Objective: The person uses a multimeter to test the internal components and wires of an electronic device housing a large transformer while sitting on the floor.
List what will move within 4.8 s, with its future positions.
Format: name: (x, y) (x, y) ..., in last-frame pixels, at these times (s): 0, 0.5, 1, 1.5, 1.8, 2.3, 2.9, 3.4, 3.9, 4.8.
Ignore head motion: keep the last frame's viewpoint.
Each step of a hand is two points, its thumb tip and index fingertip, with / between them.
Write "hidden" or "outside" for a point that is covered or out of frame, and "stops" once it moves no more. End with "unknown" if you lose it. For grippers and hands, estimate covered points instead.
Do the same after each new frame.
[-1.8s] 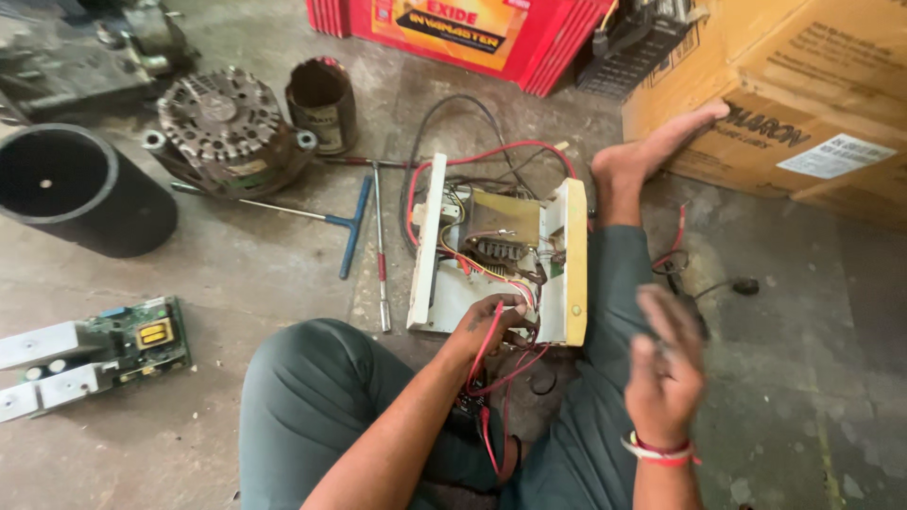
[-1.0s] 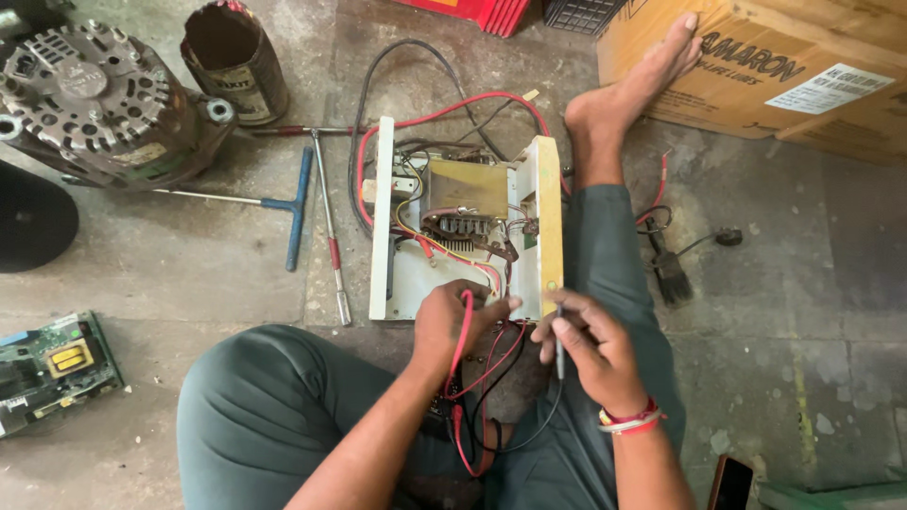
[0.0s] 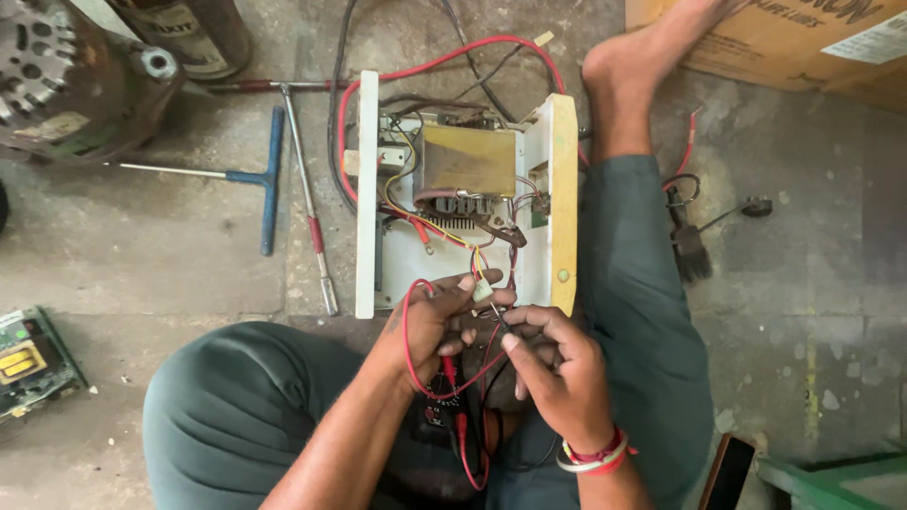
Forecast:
grey multimeter probe with black tip and lead: (510, 330) (510, 327) (541, 355) (566, 352) (592, 331) (590, 320) (547, 328) (558, 326) (542, 304) (540, 328)
multimeter probe with red tip and lead: (445, 354) (449, 356) (449, 354) (449, 348) (450, 341) (449, 352) (451, 357) (448, 351) (446, 348) (452, 332)
left hand: (470, 281)/(495, 275) (479, 289)/(500, 281) (476, 289)/(500, 289) (468, 279)/(486, 284) (465, 278)/(489, 280) (472, 289)/(485, 293) (479, 297)/(498, 288) (486, 293)/(499, 294) (495, 291)/(493, 294) (484, 288)/(504, 279)
right hand: (511, 341)/(511, 322) (507, 332)/(507, 314) (549, 337)/(531, 306) (583, 351)/(565, 310) (572, 338)/(557, 301) (572, 316)/(560, 286) (520, 320)/(513, 305) (529, 322)/(518, 306) (554, 297)/(525, 297) (514, 313)/(507, 301)

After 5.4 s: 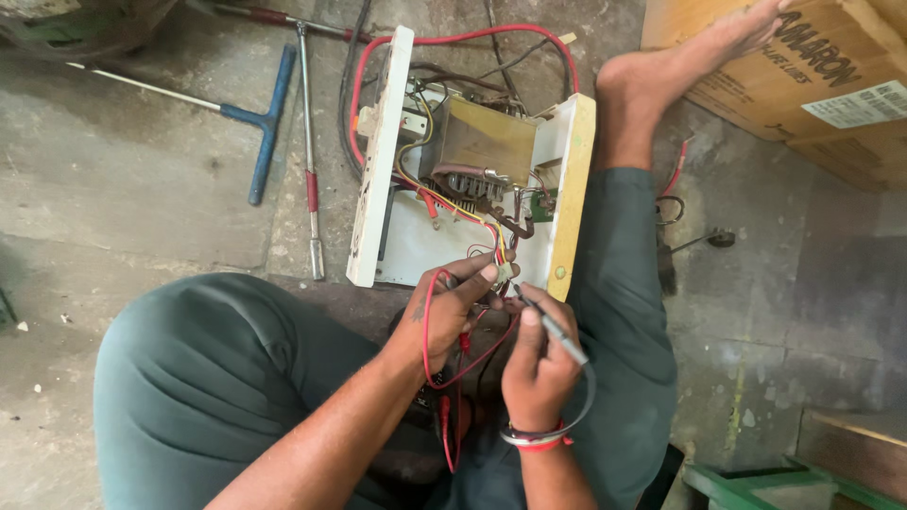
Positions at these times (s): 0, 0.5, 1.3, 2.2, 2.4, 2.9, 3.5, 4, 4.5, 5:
multimeter probe with red tip and lead: (458, 312) (452, 296) (461, 318) (459, 309) (458, 287) (456, 285) (460, 313) (461, 312) (464, 338) (465, 339)
left hand: (494, 269)/(507, 258) (494, 276)/(506, 263) (492, 261)/(511, 268) (496, 267)/(515, 261) (502, 268)/(514, 270) (491, 265)/(512, 266) (489, 263)/(510, 264) (492, 261)/(515, 266) (479, 257)/(501, 261) (477, 257)/(495, 262)

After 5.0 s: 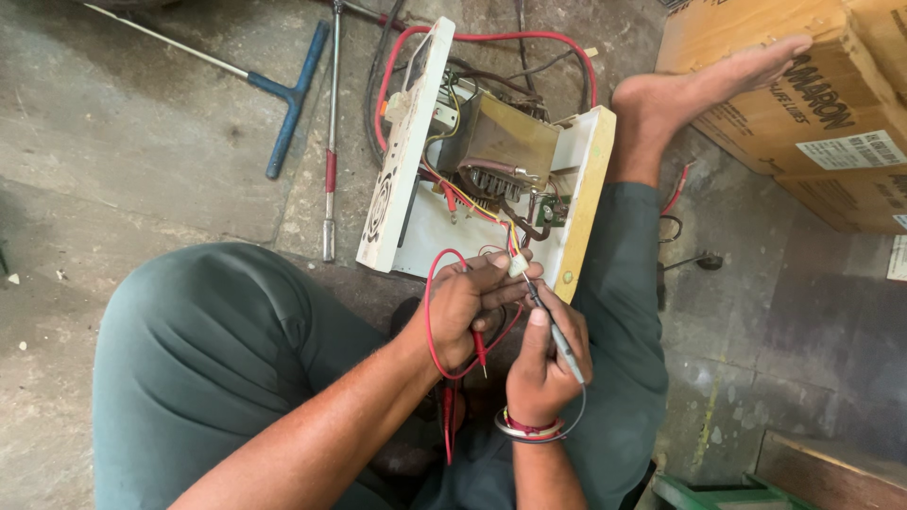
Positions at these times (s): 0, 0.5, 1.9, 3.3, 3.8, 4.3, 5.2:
grey multimeter probe with black tip and lead: (560, 337) (554, 330) (622, 321) (600, 306) (617, 335) (665, 367) (667, 371)
multimeter probe with red tip and lead: (478, 337) (469, 331) (432, 249) (341, 160) (355, 158) (322, 140) (329, 151)
white plastic connector with coloured wires: (517, 265) (512, 264) (452, 236) (510, 281) stops
left hand: (498, 257)/(513, 263) (500, 256)/(504, 265) (462, 236)/(442, 246) (386, 161)/(404, 118) (288, 107)/(343, 72) (333, 145)/(314, 94) (336, 153)/(333, 127)
right hand: (541, 310)/(544, 288) (536, 302)/(537, 284) (608, 303)/(594, 280) (581, 291)/(581, 266) (596, 312)/(601, 285) (649, 351)/(655, 325) (658, 355)/(656, 321)

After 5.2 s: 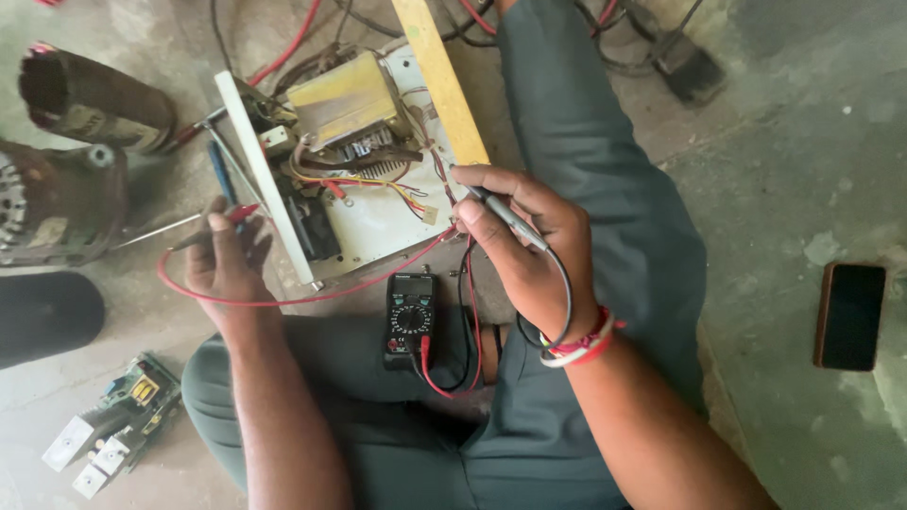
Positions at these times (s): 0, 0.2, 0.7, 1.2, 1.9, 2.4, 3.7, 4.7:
grey multimeter probe with black tip and lead: (507, 215) (521, 200) (483, 219) (464, 225) (468, 185) (450, 192) (458, 198) (468, 205)
multimeter probe with red tip and lead: (220, 225) (233, 223) (245, 183) (253, 182) (275, 154) (278, 153) (286, 154) (290, 159)
left hand: (216, 225)/(217, 207) (223, 218)/(233, 207) (257, 192)/(268, 197) (263, 183)/(278, 191) (277, 171)/(297, 169) (279, 168)/(306, 170) (298, 168)/(308, 170) (298, 179)/(313, 174)
right hand: (468, 211)/(463, 177) (482, 195)/(470, 165) (450, 220)/(437, 196) (436, 228)/(431, 213) (461, 188)/(464, 178) (440, 191)/(446, 185) (449, 193)/(451, 189) (459, 197)/(460, 194)

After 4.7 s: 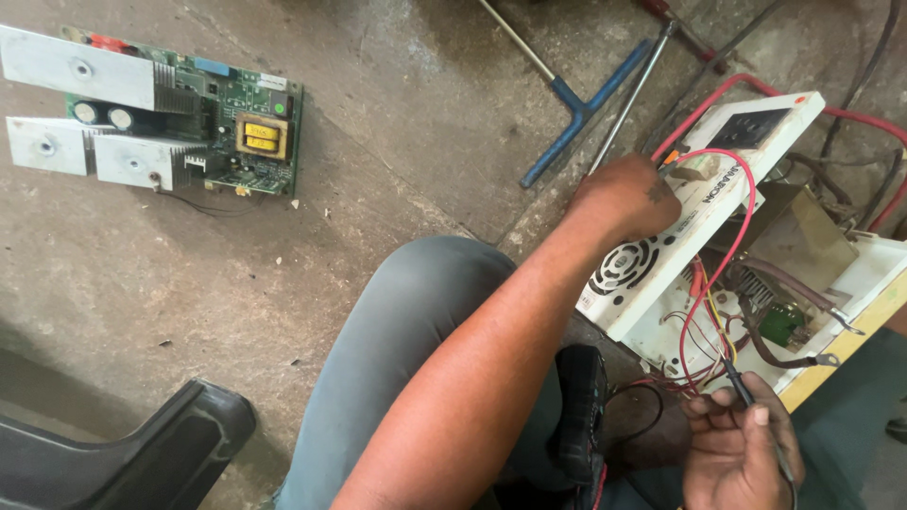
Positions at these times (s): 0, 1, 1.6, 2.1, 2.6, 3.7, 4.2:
grey multimeter probe with black tip and lead: (757, 418) (761, 419) outside outside (880, 455) (860, 461) (841, 453)
multimeter probe with red tip and lead: (666, 170) (681, 152) (717, 159) (669, 298) (717, 312) (793, 342) (757, 409)
left hand: (659, 202)/(646, 192) (673, 191)/(662, 174) (759, 176)/(754, 103) (687, 312)/(684, 285) (744, 324)/(731, 295) (815, 353)/(814, 328) (780, 432)/(770, 396)
right hand: (766, 411)/(747, 392) (761, 410)/(752, 373) outside outside (876, 439)/(871, 431) (850, 444)/(879, 423) (838, 447)/(837, 411)

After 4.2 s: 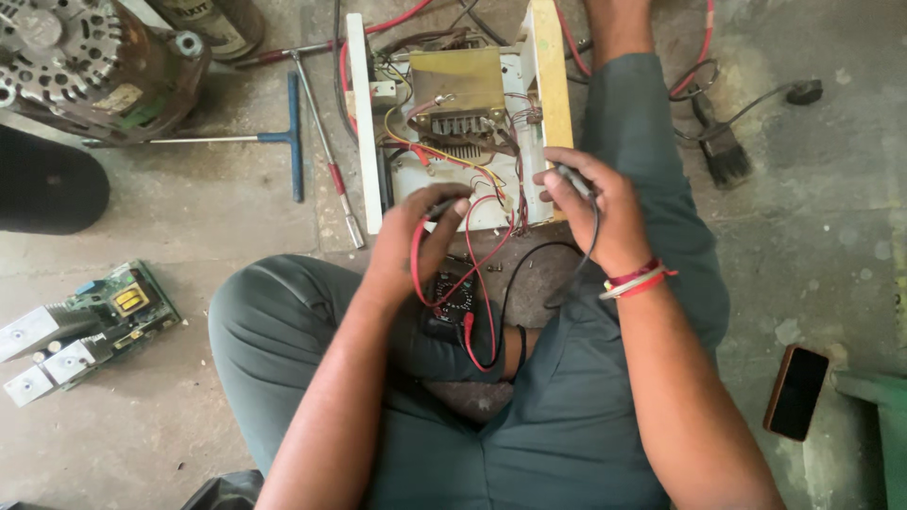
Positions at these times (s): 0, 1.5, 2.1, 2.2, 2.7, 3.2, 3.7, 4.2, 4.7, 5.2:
grey multimeter probe with black tip and lead: (572, 180) (528, 185) (517, 187) (511, 186) (503, 188) (500, 185) (487, 194) (483, 201) stops
multimeter probe with red tip and lead: (445, 207) (463, 222) (467, 226) (466, 225) (467, 223) (444, 226) (445, 207) (447, 210) (459, 211) (457, 209)
white plastic connector with coloured wires: (509, 217) (484, 195) (479, 198) (479, 199) (481, 193) (484, 212) (472, 217) (466, 220) hidden hidden
left hand: (462, 207)/(462, 191) (478, 208)/(477, 190) (477, 210)/(476, 185) (472, 211)/(474, 186) (480, 217)/(477, 197) (457, 235)/(464, 209) (458, 215)/(459, 200) (457, 219)/(456, 205) (457, 224)/(458, 210) (453, 216)/(458, 209)
right hand: (552, 180)/(545, 158) (515, 190)/(508, 182) (493, 194)/(495, 182) (488, 194)/(490, 182) (488, 198)/(488, 185) (487, 204)/(490, 189) (480, 209)/(481, 196) stops

